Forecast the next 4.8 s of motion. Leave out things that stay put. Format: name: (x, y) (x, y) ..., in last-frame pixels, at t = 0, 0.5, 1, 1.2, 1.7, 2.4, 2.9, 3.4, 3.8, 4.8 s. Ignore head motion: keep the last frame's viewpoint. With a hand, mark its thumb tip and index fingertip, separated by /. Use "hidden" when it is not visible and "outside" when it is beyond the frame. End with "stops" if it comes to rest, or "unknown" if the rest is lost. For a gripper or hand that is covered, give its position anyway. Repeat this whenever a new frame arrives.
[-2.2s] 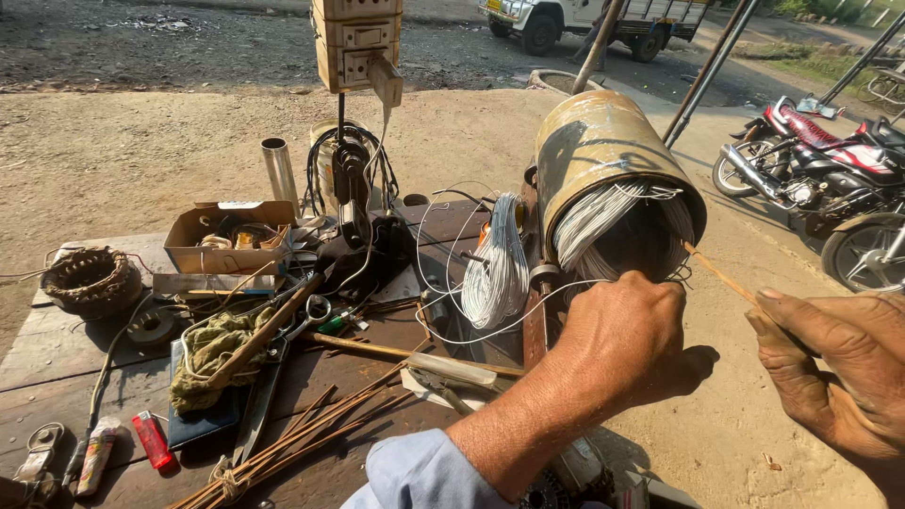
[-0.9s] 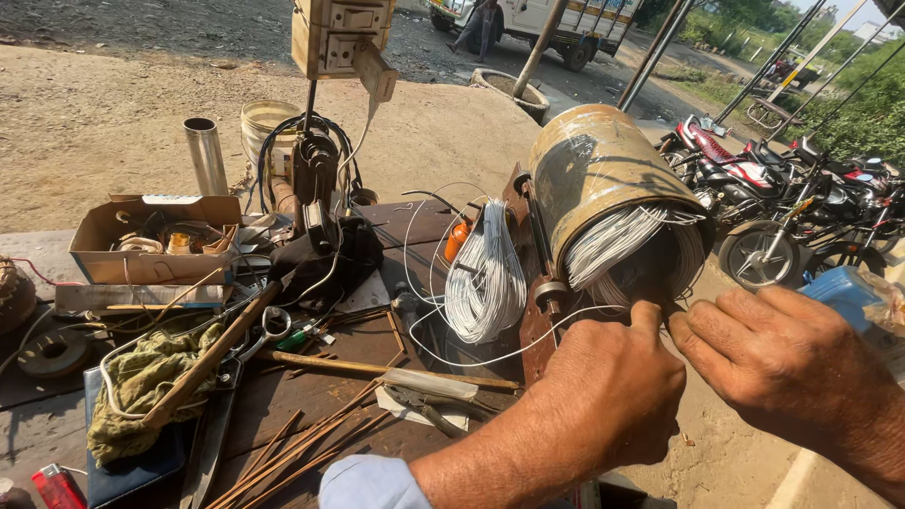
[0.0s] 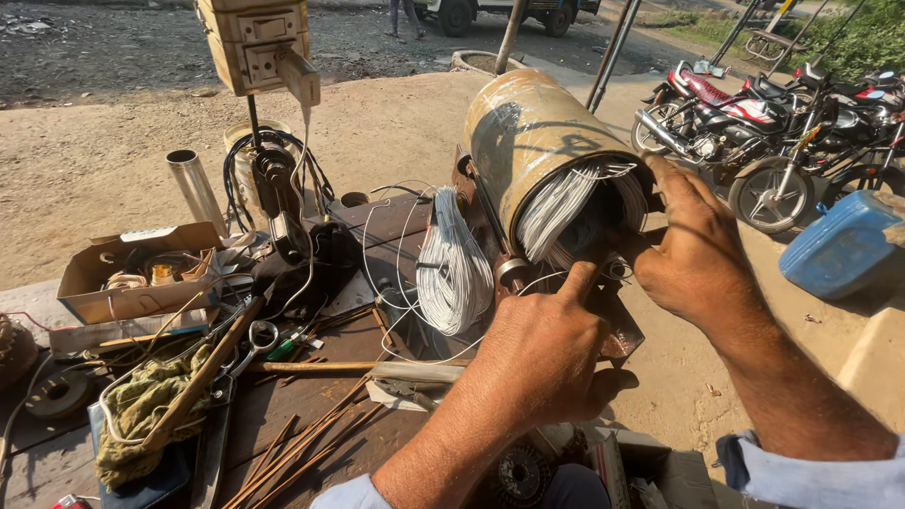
thin wooden wedge stick: hidden hidden hidden hidden hidden hidden hidden (383, 321) (440, 406) (602, 387)
left hand: (622, 395)/(606, 362) (620, 404)/(586, 358) (621, 403)/(588, 357) (615, 398)/(584, 359) (461, 405)/(453, 368) (362, 445)/(365, 435) (392, 367)/(381, 364) (404, 335)/(401, 344) (401, 439)/(395, 436) (556, 183)/(618, 162)
right hand: (650, 239)/(654, 153) (611, 215)/(641, 159) (609, 203)/(642, 162) (605, 199)/(643, 160) (657, 329)/(682, 311) (475, 438)/(479, 388) (444, 443)/(452, 418) (459, 441)/(465, 413) (555, 439)/(559, 405) (635, 412)/(654, 393)

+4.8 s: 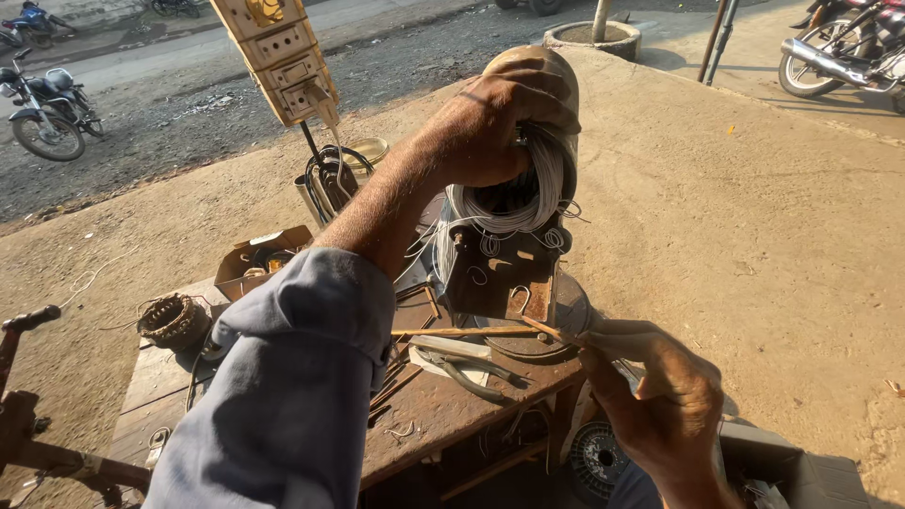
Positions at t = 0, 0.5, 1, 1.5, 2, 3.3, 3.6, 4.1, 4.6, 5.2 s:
thin wooden wedge stick: (552, 332) (541, 208) hidden hidden hidden hidden hidden hidden hidden hidden
left hand: (519, 150)/(572, 118) (520, 139)/(554, 109) (489, 154)/(516, 102) (469, 207)/(511, 105) (492, 214)/(512, 100) (490, 192)/(492, 96) (484, 188)/(484, 100) (477, 179)/(469, 106) (451, 151)/(451, 115) (359, 254)/(342, 236)
right hand: (589, 357)/(598, 336) (570, 243)/(574, 246) (480, 201)/(491, 205) (467, 225)/(477, 190) (463, 261)/(488, 243) (453, 286)/(475, 264) (456, 283)/(473, 252) (468, 296)/(474, 249) (454, 292)/(464, 244) (489, 297)/(511, 281)

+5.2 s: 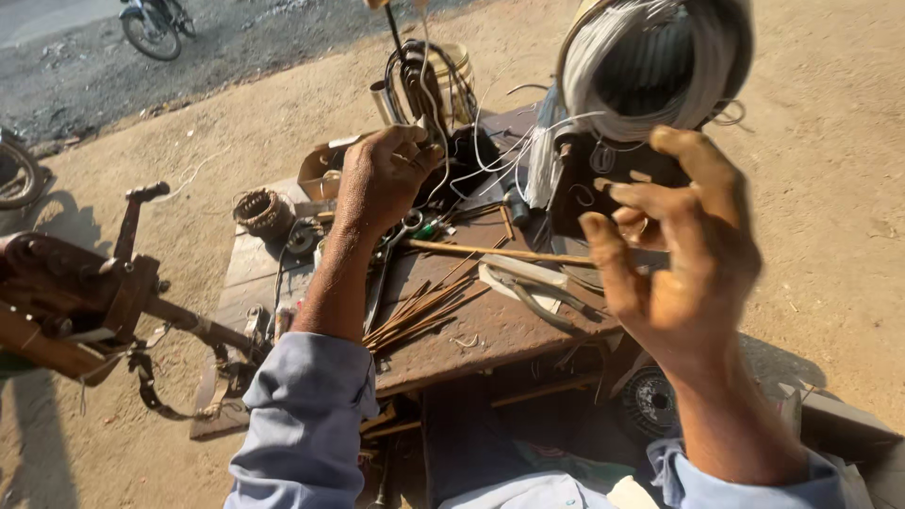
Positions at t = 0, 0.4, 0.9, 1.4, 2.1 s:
left hand: (443, 158)/(426, 137) (433, 260)/(424, 251) (432, 223)/(437, 217) (438, 234)/(437, 233) (483, 233)/(486, 240)
right hand: (593, 215)/(623, 198) (636, 354)/(646, 341) (663, 430)/(676, 420) (621, 439)/(633, 428) (629, 392)/(633, 371)

